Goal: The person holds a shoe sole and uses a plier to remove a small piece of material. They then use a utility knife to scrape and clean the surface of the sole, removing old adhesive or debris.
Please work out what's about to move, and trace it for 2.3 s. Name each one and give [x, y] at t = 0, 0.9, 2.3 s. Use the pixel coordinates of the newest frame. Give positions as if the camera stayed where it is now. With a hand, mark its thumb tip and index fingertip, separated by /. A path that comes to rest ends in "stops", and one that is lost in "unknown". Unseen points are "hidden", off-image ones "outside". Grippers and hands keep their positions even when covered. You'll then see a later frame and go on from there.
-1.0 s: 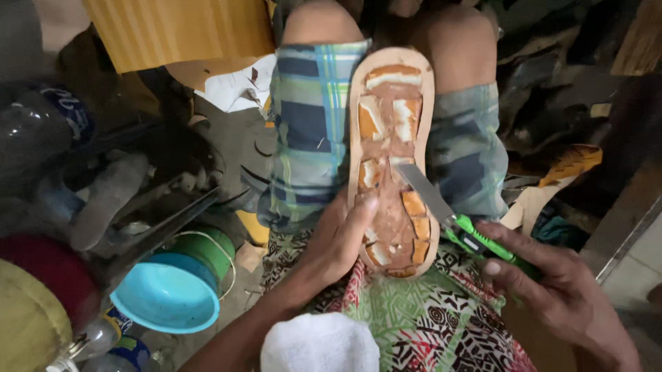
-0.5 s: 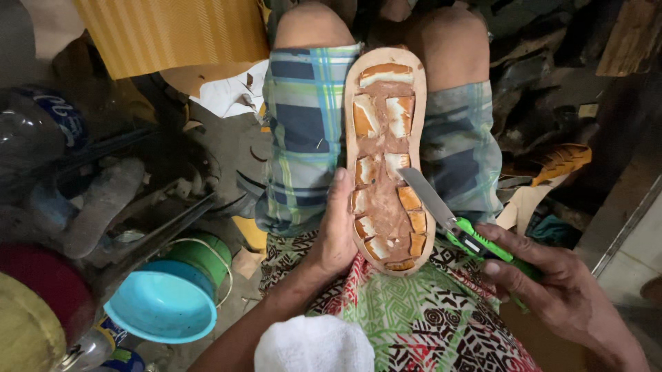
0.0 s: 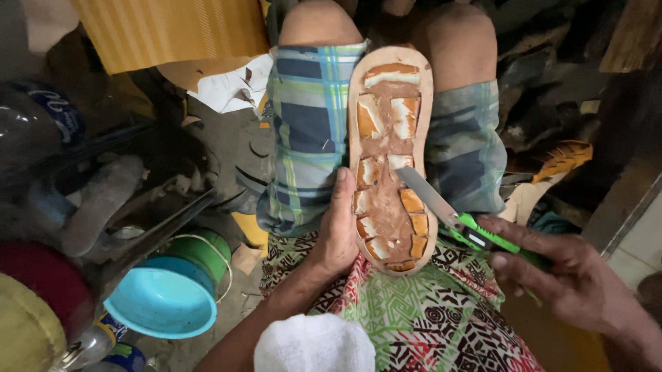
green utility knife: [468, 229] [462, 225] [452, 222]
left hand: [342, 172]/[391, 153] [342, 170]/[381, 156] [324, 173]/[387, 157]
right hand: [502, 267]/[482, 221] [495, 266]/[472, 218] [491, 264]/[464, 216]

